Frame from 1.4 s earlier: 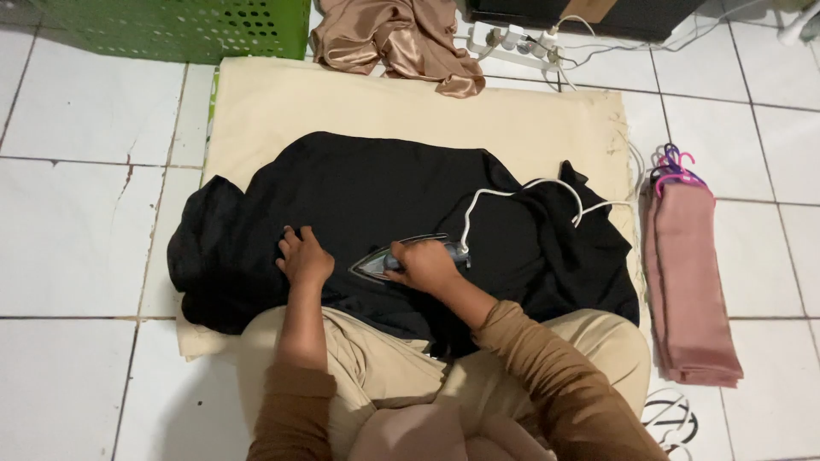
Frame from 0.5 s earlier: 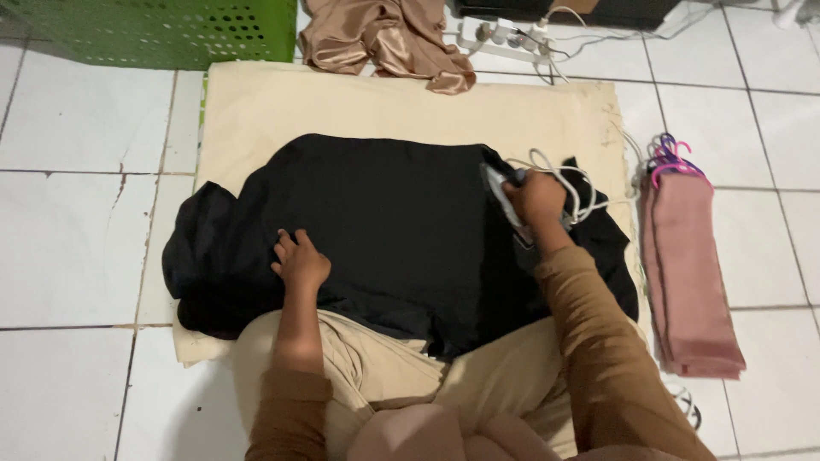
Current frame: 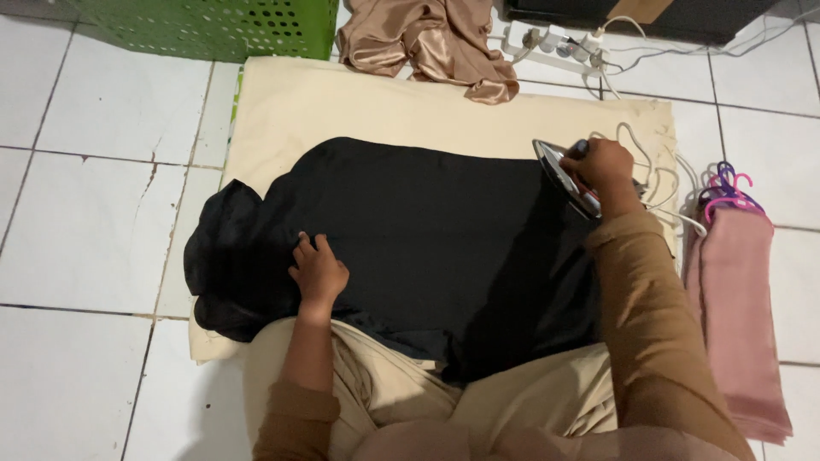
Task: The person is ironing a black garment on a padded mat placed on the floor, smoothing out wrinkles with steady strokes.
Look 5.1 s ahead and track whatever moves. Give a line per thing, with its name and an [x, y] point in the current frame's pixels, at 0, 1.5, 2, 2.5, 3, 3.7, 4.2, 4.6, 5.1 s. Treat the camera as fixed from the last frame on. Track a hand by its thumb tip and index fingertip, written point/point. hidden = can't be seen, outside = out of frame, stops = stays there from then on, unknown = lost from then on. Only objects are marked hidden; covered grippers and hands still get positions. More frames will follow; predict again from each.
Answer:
corded clothes iron: [583, 181] [469, 292] [514, 205] [447, 233] [430, 239] [400, 207] [524, 240] [471, 276] [481, 180]
left hand: [334, 262]/[322, 241] [484, 369]/[495, 359] [368, 257]/[349, 237] [346, 250]/[332, 230] [334, 248]/[323, 237] [332, 249]/[327, 237] stops
right hand: [559, 164]/[587, 159] [455, 306]/[471, 290] [490, 193]/[510, 186] [435, 239]/[447, 232] [418, 249]/[426, 236] [387, 213]/[394, 198] [505, 222]/[532, 220] [453, 290]/[465, 271] [458, 167]/[482, 156]

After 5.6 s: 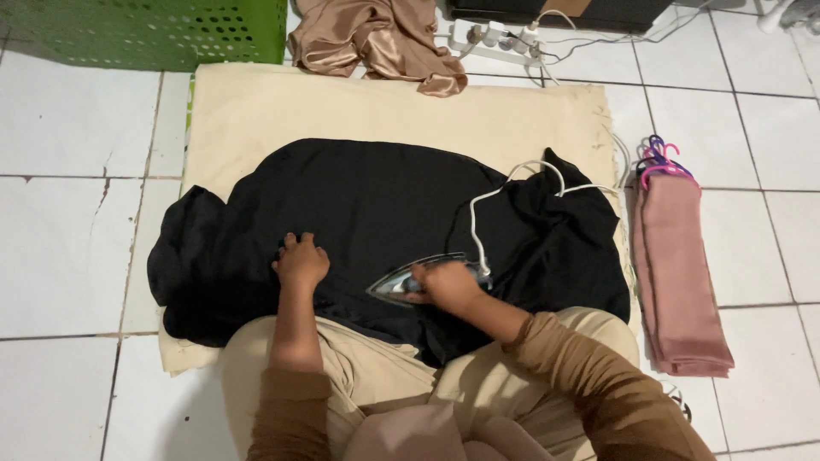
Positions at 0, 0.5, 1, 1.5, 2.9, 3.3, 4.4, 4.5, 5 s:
corded clothes iron: [429, 282] [497, 222] [439, 239] [470, 242] [432, 177] [422, 222] [461, 246] [443, 259] [443, 173]
right hand: [414, 298]/[420, 274] [473, 217]/[494, 208] [427, 245]/[435, 234] [452, 247]/[468, 237] [409, 183]/[425, 166] [409, 229]/[420, 218] [444, 260]/[453, 244] [432, 280]/[432, 255] [418, 159]/[438, 150]

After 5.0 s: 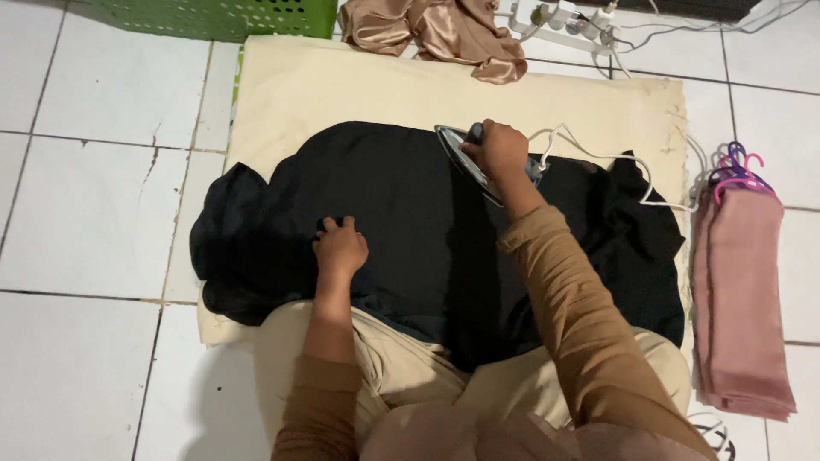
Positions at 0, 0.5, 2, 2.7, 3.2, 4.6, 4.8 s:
corded clothes iron: [487, 164] [448, 262] [465, 283] [528, 227] [425, 252] [481, 229] [410, 245]
left hand: [355, 235]/[348, 222] [354, 247]/[340, 223] [409, 310]/[412, 299] [404, 298]/[398, 284] [346, 250]/[323, 225] [340, 241]/[326, 224] [334, 237]/[327, 225]
right hand: [462, 148]/[485, 140] [431, 275]/[441, 253] [442, 292]/[460, 274] [505, 212]/[531, 206] [408, 264]/[419, 246] [458, 232]/[478, 219] [391, 258]/[404, 241]

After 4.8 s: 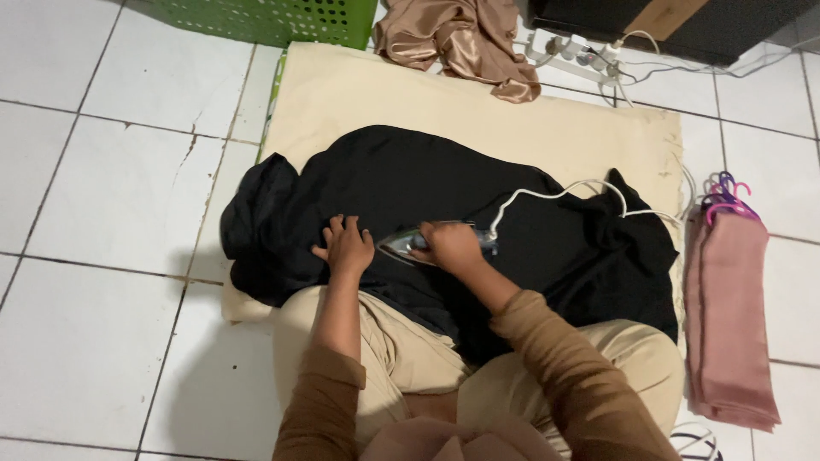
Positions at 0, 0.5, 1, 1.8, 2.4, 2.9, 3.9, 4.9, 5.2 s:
corded clothes iron: [437, 245] [520, 199] [531, 240] [560, 235] [503, 214] [437, 190] [528, 258] [483, 250] [465, 251]
right hand: [417, 256]/[431, 241] [500, 179]/[526, 179] [512, 238]/[530, 228] [539, 228]/[559, 221] [482, 204]/[501, 199] [412, 182]/[432, 173] [514, 262]/[526, 251] [465, 261]/[477, 247] [447, 263]/[460, 246]

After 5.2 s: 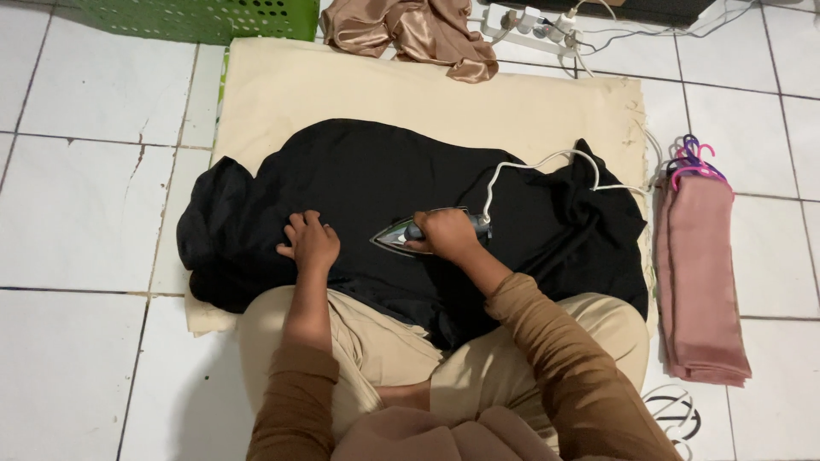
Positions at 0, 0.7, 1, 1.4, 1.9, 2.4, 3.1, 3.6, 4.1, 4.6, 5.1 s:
corded clothes iron: [430, 233] [429, 222] [428, 219] [428, 215] [429, 207] [432, 193] [453, 164] [503, 193] [509, 226] [528, 191] [534, 174]
right hand: [413, 246]/[424, 228] [410, 231]/[424, 214] [410, 227]/[425, 210] [408, 222]/[424, 207] [407, 211]/[427, 195] [409, 191]/[430, 180] [431, 148]/[454, 142] [481, 172]/[509, 171] [487, 231]/[508, 218] [504, 183]/[528, 174] [510, 162]/[536, 157]

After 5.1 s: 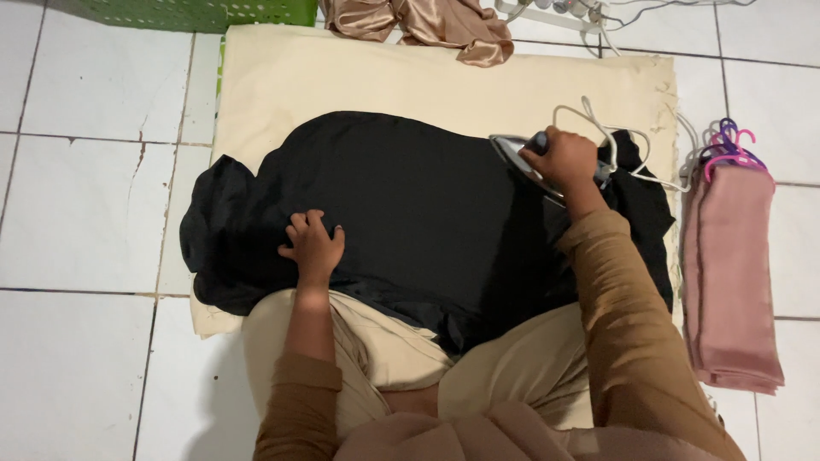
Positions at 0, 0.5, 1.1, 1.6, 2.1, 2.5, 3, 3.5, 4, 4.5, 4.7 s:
corded clothes iron: [548, 166] [493, 253] [467, 153] [408, 246] [403, 183] [392, 183] [397, 173] [451, 192] [554, 201] [464, 234] [499, 186]
left hand: [337, 229]/[321, 219] [340, 230]/[321, 215] [343, 242]/[317, 215] [324, 222]/[317, 211] [318, 221]/[316, 211] [318, 221]/[318, 212] [318, 224]/[320, 214] [327, 231]/[321, 216] stops
right hand: [522, 154]/[551, 147] [476, 273]/[486, 249] [441, 148]/[463, 136] [390, 264]/[402, 242] [383, 188]/[400, 170] [372, 191]/[386, 173] [376, 174]/[391, 158] [424, 185]/[446, 174] [531, 180]/[559, 177] [446, 247]/[459, 226] [475, 174]/[499, 165]

